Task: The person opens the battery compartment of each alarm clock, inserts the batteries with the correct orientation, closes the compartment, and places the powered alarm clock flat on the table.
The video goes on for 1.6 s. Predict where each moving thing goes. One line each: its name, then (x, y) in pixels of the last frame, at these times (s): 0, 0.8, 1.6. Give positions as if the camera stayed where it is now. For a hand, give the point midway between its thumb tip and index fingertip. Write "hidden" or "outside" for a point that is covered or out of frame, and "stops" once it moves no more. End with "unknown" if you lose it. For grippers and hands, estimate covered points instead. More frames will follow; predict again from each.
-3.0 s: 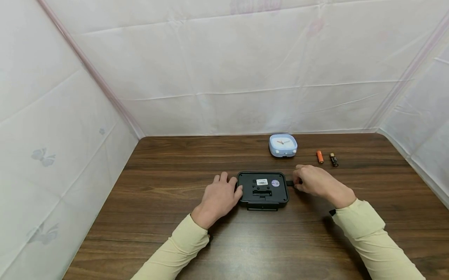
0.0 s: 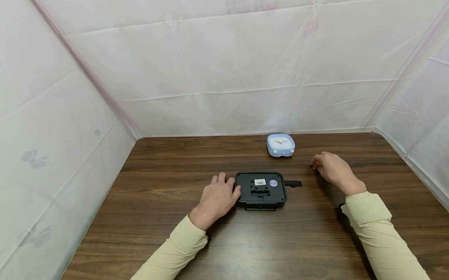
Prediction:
orange battery: (315, 165) (315, 168) (305, 165)
right hand: (312, 167) (311, 169) (300, 167)

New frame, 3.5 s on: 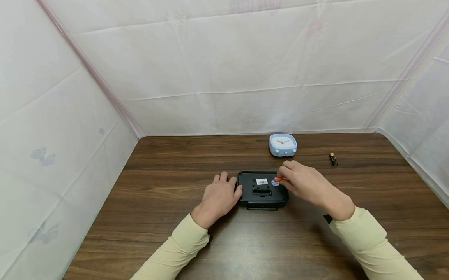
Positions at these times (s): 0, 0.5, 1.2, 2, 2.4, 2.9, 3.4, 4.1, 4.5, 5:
orange battery: (279, 179) (270, 187) (265, 192) (267, 192) (263, 193) stops
right hand: (274, 182) (267, 190) (260, 195) (269, 195) (264, 194) (262, 194) (266, 194) (266, 194) (269, 186) (274, 186)

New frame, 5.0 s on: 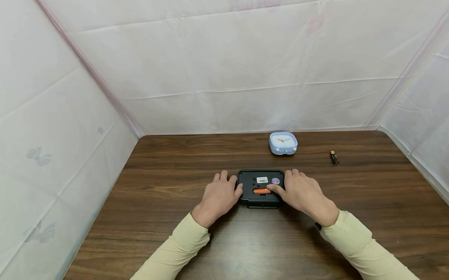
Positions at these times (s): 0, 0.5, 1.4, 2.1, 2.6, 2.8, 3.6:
right hand: (275, 185) (274, 187) (274, 187) (275, 185) (288, 176) (290, 175) (291, 184)

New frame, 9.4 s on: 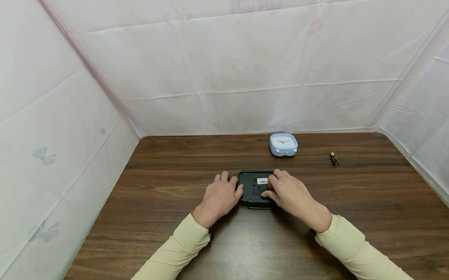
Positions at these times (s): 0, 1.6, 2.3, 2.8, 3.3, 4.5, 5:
right hand: (263, 194) (263, 195) (262, 194) (262, 194) (275, 177) stops

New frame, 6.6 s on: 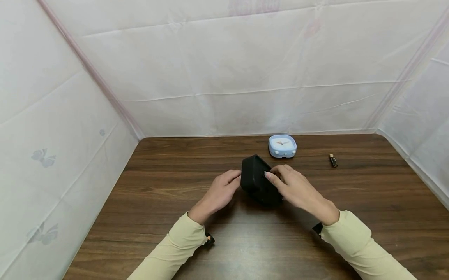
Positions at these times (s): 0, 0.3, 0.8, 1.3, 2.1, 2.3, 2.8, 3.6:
black alarm clock: (260, 181) (262, 182) (261, 182) (262, 182) (265, 183) (267, 183) (269, 182) (270, 181)
left hand: (240, 176) (245, 179) (246, 181) (247, 182) (250, 184) (251, 186) (247, 190) (248, 194)
right hand: (263, 174) (263, 173) (262, 175) (261, 173) (266, 173) (268, 169) (274, 159) (277, 163)

